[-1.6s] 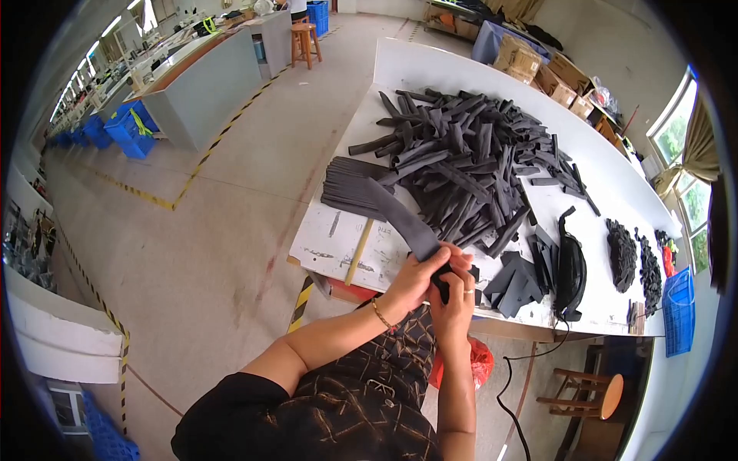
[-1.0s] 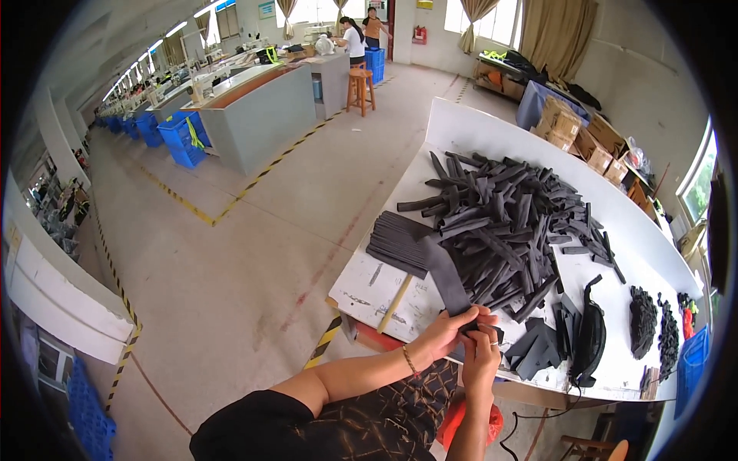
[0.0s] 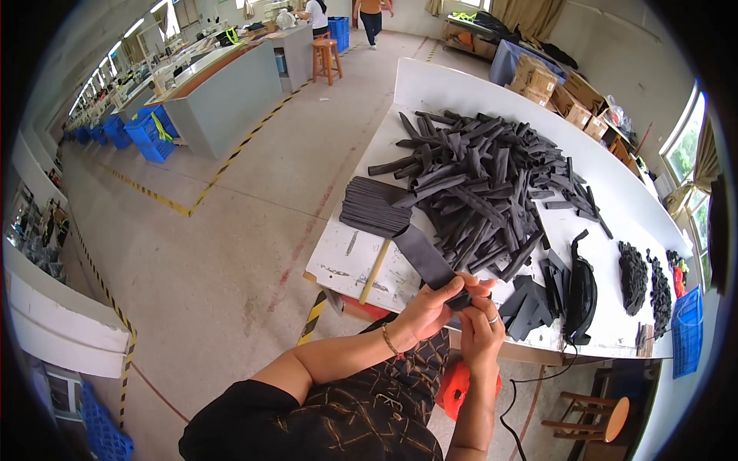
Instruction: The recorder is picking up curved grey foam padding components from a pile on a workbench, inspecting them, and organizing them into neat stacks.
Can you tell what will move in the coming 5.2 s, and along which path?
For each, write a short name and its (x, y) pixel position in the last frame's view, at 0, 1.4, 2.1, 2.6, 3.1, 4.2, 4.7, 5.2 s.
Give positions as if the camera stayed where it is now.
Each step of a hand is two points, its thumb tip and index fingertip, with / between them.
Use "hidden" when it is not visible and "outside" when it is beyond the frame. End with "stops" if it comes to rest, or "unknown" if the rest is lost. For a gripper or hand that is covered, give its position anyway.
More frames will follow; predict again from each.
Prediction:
grey fabric sleeve: (429, 260) (449, 264) (466, 281) (471, 288) stops
grey fabric sleeve: hidden hidden hidden hidden (473, 244) (453, 270) (431, 249) (421, 243)
flat dark padding strip: hidden hidden hidden hidden (524, 309) (490, 293) (461, 287) (467, 303)
left hand: (456, 278)/(475, 283) (435, 255)/(451, 265) (437, 255)/(453, 258) (432, 241)/(432, 237) (472, 247)/(463, 251) (450, 280)/(453, 261) (435, 262)/(445, 261) (431, 247)/(435, 251)
right hand: (462, 312)/(467, 311) (451, 310)/(459, 309) (474, 298)/(471, 301) (489, 292)/(488, 294) (518, 318)/(520, 321) (482, 302)/(489, 285) (452, 299)/(465, 289) (458, 315)/(474, 293)

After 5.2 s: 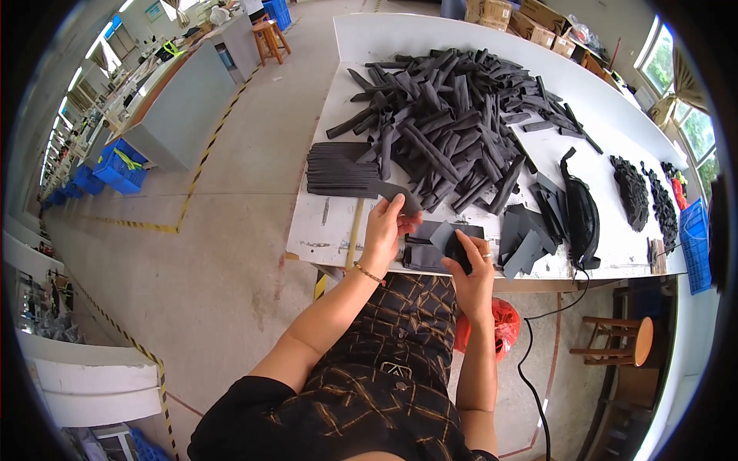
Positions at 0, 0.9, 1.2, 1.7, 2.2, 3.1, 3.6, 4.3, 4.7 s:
grey fabric sleeve: (392, 194) (392, 202) (395, 205) (401, 207) (387, 199) (405, 208) (405, 209) (402, 213) (416, 229)
flat dark padding strip: (454, 247) (429, 242) (447, 241) (449, 232) (435, 257) (456, 245) hidden hidden hidden
left hand: (403, 195)/(409, 198) (409, 211)/(418, 210) (403, 203)/(413, 204) (415, 208)/(422, 207) (420, 207)/(434, 202) (412, 193)/(430, 191) (429, 208)/(445, 206) (422, 207)/(444, 202) (418, 216)/(440, 205)
right hand: (448, 261)/(460, 234) (432, 263)/(433, 233) (457, 259)/(462, 236) (461, 246)/(456, 229) (432, 266)/(443, 240) (456, 258)/(459, 254) (455, 253)/(460, 249) (445, 246)/(455, 244) (462, 248)/(464, 248)

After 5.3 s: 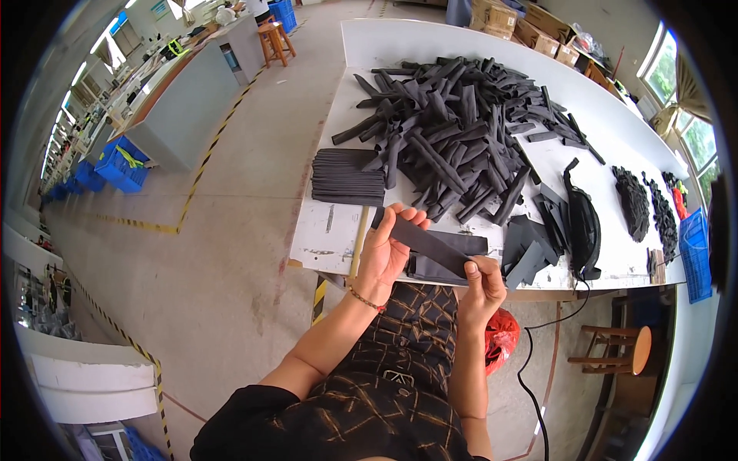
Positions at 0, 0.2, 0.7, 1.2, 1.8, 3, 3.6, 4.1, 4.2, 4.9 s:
grey fabric sleeve: (424, 243) (429, 240) (426, 237) (461, 232) (465, 248) stops
grey fabric sleeve: (392, 161) (392, 161) (392, 161) (392, 161) (391, 149) (414, 180) (404, 203) (411, 213) (413, 212) (398, 209)
flat dark padding strip: hidden hidden hidden (527, 254) (528, 250) (491, 227) (462, 252) (454, 245) (454, 243) (454, 275)
left hand: (387, 211)/(399, 205) (359, 200)/(391, 188) (413, 223)/(431, 217) (364, 173)/(368, 167) (398, 167)/(385, 166) (414, 185)/(411, 181) (410, 198)/(414, 201) (419, 209)/(423, 204) (421, 210)/(425, 204) (436, 224)/(448, 223)
right hand: (469, 263)/(470, 264) (480, 260)/(478, 262) (458, 262)/(461, 262) (502, 242)/(500, 246) (512, 251)/(533, 256) (491, 239)/(491, 222) (454, 265)/(466, 243) (462, 255)/(460, 243) (464, 254)/(461, 241) (450, 278)/(463, 258)

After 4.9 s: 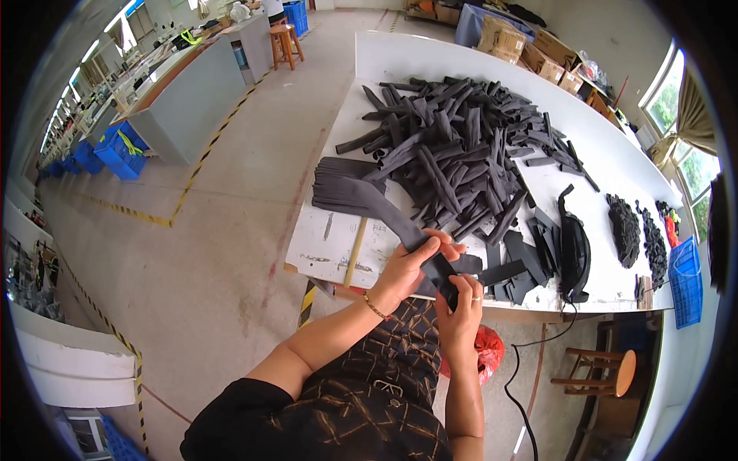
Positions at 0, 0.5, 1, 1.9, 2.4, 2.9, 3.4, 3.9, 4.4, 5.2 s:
grey fabric sleeve: (398, 221) (399, 218) (390, 215) (411, 231) (410, 233) (409, 237) (417, 252) (412, 254) (431, 242) (430, 256)
flat dark padding strip: (447, 288) (442, 273) (426, 271) hidden hidden hidden hidden hidden hidden hidden
left hand: (434, 238)/(446, 237) (428, 231)/(441, 234) (427, 238)/(440, 241) (429, 234)/(446, 235) (429, 235)/(449, 236) (410, 228)/(438, 220) (383, 222)/(395, 214) (377, 213)/(387, 214) (425, 248)/(429, 253) (408, 231)/(410, 234)
right hand: (443, 291)/(457, 272) (438, 289)/(445, 279) (424, 275)/(429, 263) (448, 286)/(451, 282) (443, 284)/(450, 281) (452, 268)/(450, 267) (460, 283)/(464, 278) (444, 298)/(452, 293) (451, 292)/(466, 270) (443, 289)/(440, 287)

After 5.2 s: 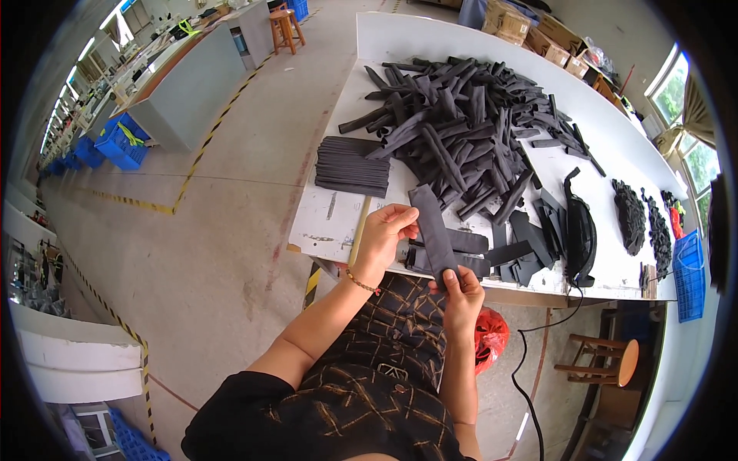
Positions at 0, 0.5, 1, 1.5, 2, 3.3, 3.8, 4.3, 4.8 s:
grey fabric sleeve: (436, 235) (438, 235) (444, 233) (444, 230) (446, 225) (427, 261) (407, 238) (457, 233) (472, 243)
left hand: (414, 209)/(416, 213) (428, 230)/(429, 238) (426, 213)/(432, 227) (439, 249)/(434, 258) (437, 247)/(438, 250) (435, 230)/(442, 238) (390, 192)/(405, 196) (433, 222)/(432, 212) (440, 164)/(438, 167)
right hand: (449, 270)/(446, 267) (451, 268)/(447, 267) (454, 266)/(448, 265) (460, 261)/(451, 260) (456, 264)/(457, 260) (437, 252)/(436, 246) (438, 268)/(434, 274) (489, 237)/(491, 241) (512, 254)/(525, 261)

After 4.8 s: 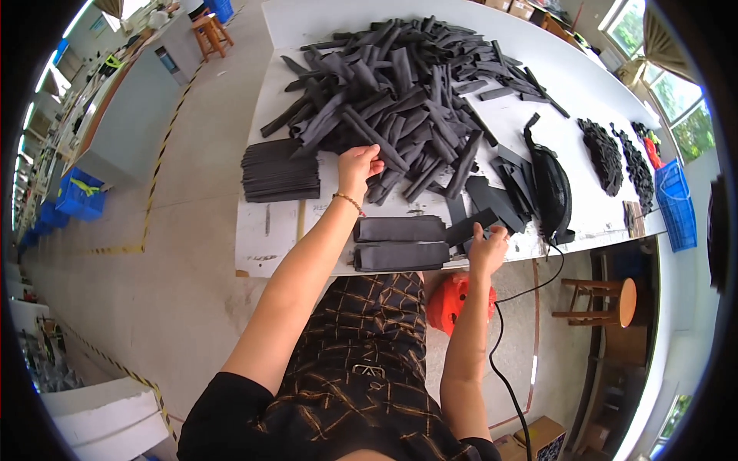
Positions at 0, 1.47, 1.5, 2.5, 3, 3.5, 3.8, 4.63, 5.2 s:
grey fabric sleeve: (375, 138) (329, 197) (328, 198) (326, 211) (319, 219) (303, 222) (308, 221) (310, 229) (311, 231)
flat dark padding strip: (470, 227) (328, 352) (319, 357) (299, 336) (305, 342) (267, 353) (270, 355) hidden hidden
left hand: (378, 145)/(377, 149) (352, 188)/(356, 189) (354, 189)/(358, 189) (378, 217)/(366, 205) (368, 210)/(379, 204) (364, 218)/(372, 220) (374, 228)/(385, 229) (355, 215)/(374, 209) (346, 213)/(374, 203)
right hand: (479, 226)/(495, 230) (392, 249)/(401, 225) (390, 249)/(397, 225) (391, 241)/(396, 221) (392, 270)/(402, 252) (388, 270)/(390, 260) (383, 268)/(386, 259) (393, 262)/(394, 259) (382, 257)/(390, 250)

